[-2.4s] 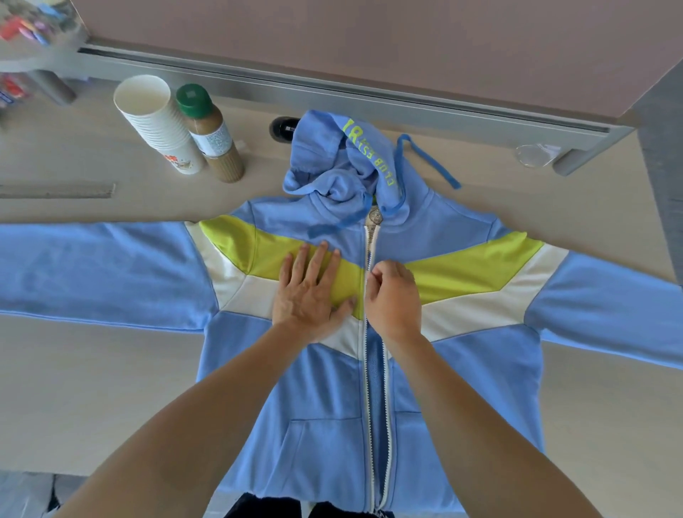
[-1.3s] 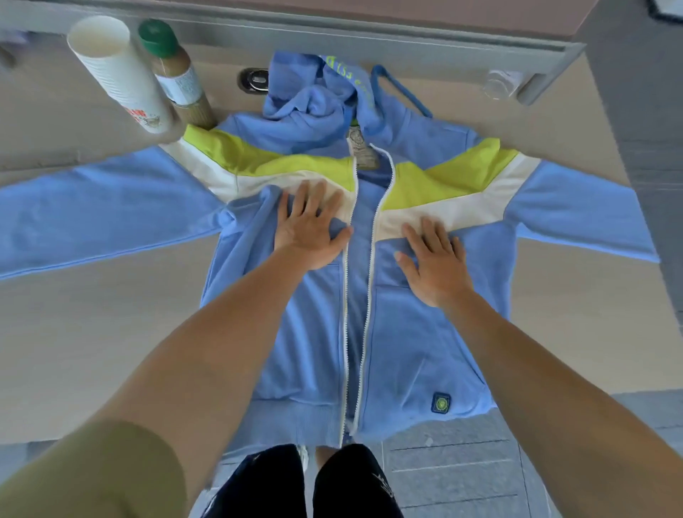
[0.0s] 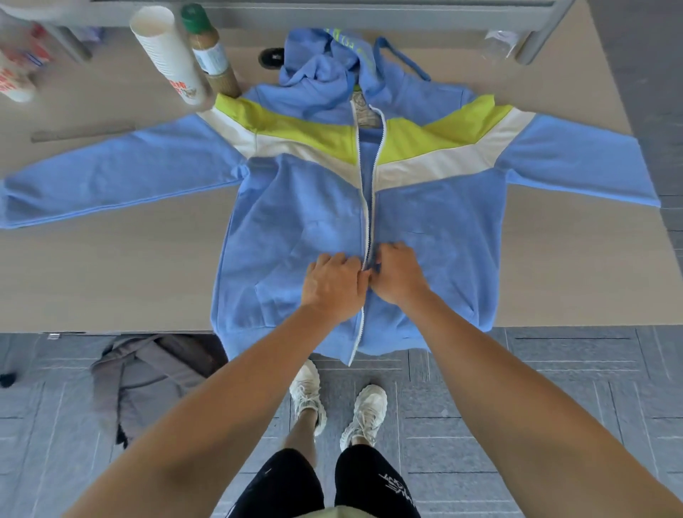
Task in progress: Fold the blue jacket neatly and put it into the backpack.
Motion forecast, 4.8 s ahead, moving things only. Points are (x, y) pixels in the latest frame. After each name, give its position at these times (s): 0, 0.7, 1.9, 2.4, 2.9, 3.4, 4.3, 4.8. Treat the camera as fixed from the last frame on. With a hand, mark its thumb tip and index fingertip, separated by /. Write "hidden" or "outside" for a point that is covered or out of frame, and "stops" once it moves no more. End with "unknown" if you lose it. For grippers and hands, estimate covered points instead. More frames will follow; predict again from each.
left hand: (364, 270)/(351, 276) (330, 301)/(320, 266) (218, 295)/(217, 298) (288, 323)/(277, 309) (351, 322)/(339, 321) (344, 285)/(342, 288) (353, 132)/(341, 132) (358, 145)/(344, 132)
right hand: (369, 269)/(375, 269) (383, 264)/(385, 261) (368, 307)/(371, 277) (353, 315)/(376, 306) (370, 316)/(384, 325) (378, 267)/(382, 276) (363, 135)/(374, 138) (361, 121)/(365, 123)

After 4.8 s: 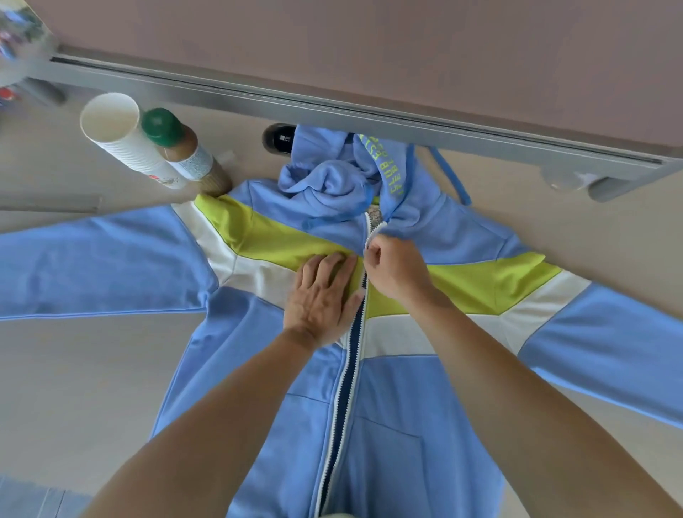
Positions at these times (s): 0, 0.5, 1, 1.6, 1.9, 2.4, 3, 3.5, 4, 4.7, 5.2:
blue hooded jacket: (352, 358) (349, 369) (327, 451) (331, 442) (331, 433) (330, 445) (320, 474) (319, 468) stops
left hand: (359, 289)/(348, 257) (364, 314)/(355, 268) (345, 401)/(340, 349) (327, 225)/(301, 211) (317, 205)/(298, 210) (311, 180)/(309, 206) (347, 180)/(336, 191) (273, 183)/(264, 213) (256, 171)/(265, 170) (235, 145)/(267, 111) (265, 149)/(279, 142)
right hand: (371, 252)/(375, 261) (384, 279)/(390, 251) (365, 369)/(377, 333) (392, 268)/(402, 268) (370, 218)/(400, 198) (428, 241)/(425, 235) (416, 284)/(414, 276) (407, 199)/(405, 198) (440, 163)/(429, 160) (327, 238)/(350, 203) (469, 127)/(460, 127)

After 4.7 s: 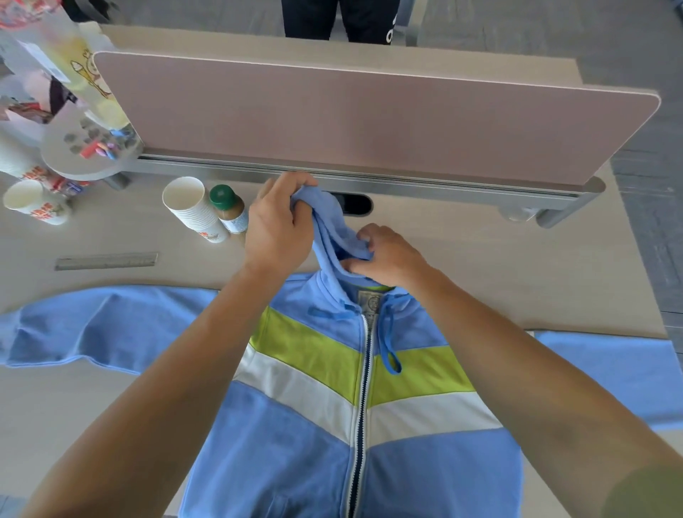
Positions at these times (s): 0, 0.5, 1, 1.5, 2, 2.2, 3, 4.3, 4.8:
left hand: (291, 204)/(310, 183) (302, 206)/(311, 201) (319, 236)/(323, 210) (313, 290)/(327, 258) (322, 298)/(317, 304) (340, 296)/(332, 303) (298, 323)/(290, 342) (283, 323)/(289, 334) (283, 307)/(301, 316)
right hand: (345, 266)/(358, 240) (435, 183)/(430, 184) (439, 230)/(438, 244) (464, 295)/(448, 284) (433, 323)/(439, 344) (404, 309)/(418, 321) (436, 357)/(454, 384) (458, 331)/(441, 334) (476, 337)/(453, 329)

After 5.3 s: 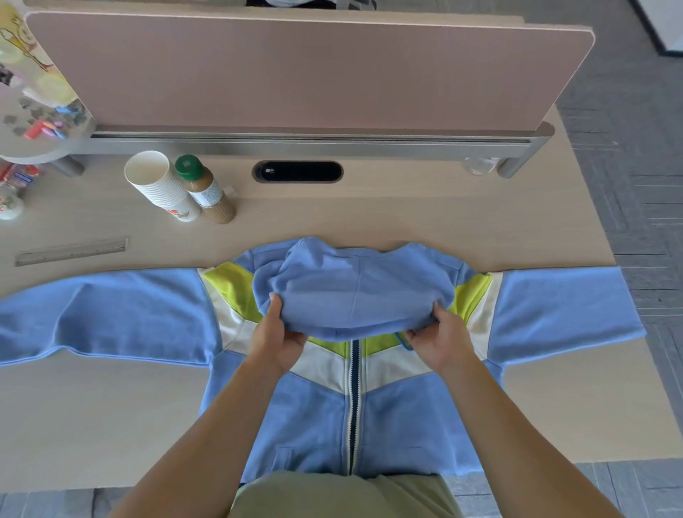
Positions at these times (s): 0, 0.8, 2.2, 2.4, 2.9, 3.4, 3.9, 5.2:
left hand: (280, 290)/(295, 290) (313, 348)/(316, 351) (310, 268)/(308, 288) (299, 271)/(293, 285) (279, 282)/(273, 289) (267, 295)/(266, 280) (288, 263)/(293, 255) (304, 297)/(288, 302)
right hand: (424, 305)/(416, 295) (431, 340)/(432, 340) (405, 264)/(411, 277) (416, 271)/(419, 289) (434, 290)/(437, 302) (447, 306)/(433, 291) (423, 278)/(421, 265) (440, 292)/(437, 299)

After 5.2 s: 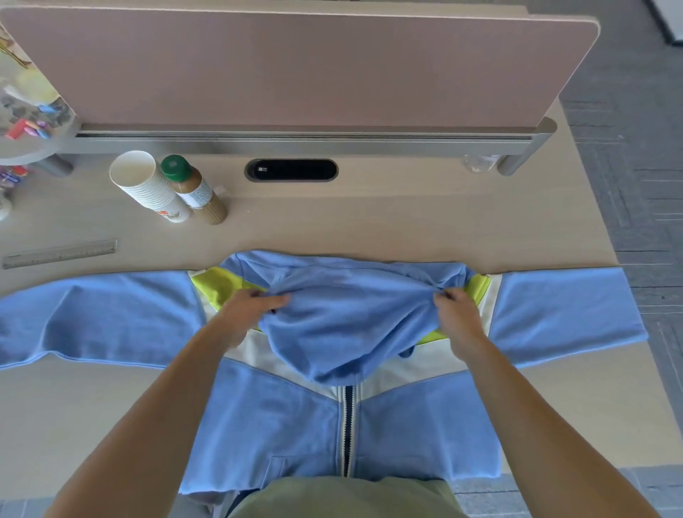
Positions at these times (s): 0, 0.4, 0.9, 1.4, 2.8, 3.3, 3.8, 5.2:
blue hooded jacket: (349, 393) (348, 397) (347, 399) (347, 401) (346, 406) (347, 401) (345, 354) (349, 301)
left hand: (295, 302)/(280, 306) (262, 318)/(258, 304) (297, 313)/(264, 308) (276, 303)/(280, 294) (271, 367)/(276, 334) (263, 307)/(276, 269) (249, 278)/(247, 260) (323, 240)/(294, 220)
right hand: (436, 295)/(433, 303) (424, 326)/(420, 321) (426, 319)/(426, 332) (417, 322)/(413, 309) (413, 368)/(410, 342) (422, 318)/(417, 285) (435, 266)/(428, 264) (376, 231)/(403, 209)

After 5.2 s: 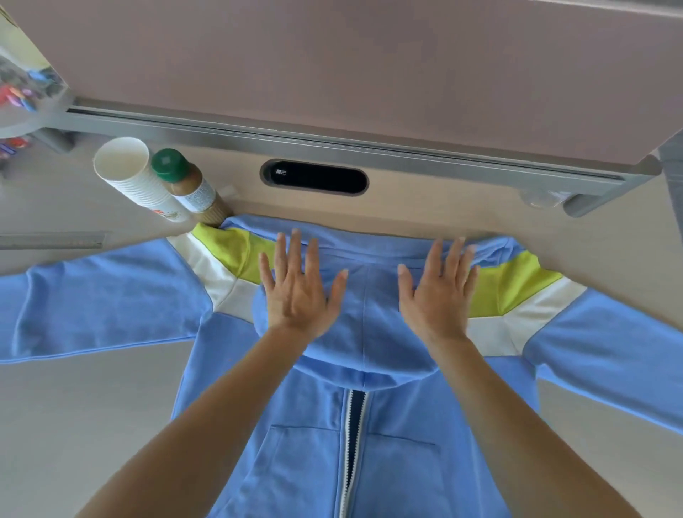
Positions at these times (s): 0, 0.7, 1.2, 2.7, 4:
blue hooded jacket: (359, 358) (354, 371) (366, 425) outside (365, 419)
left hand: (339, 272)/(308, 241) (334, 336)/(319, 292) (273, 372)/(262, 346) outside (228, 368)/(240, 319)
right hand: (405, 268)/(443, 244) (368, 328)/(385, 294) (305, 360)/(317, 316) outside (527, 385)/(534, 369)

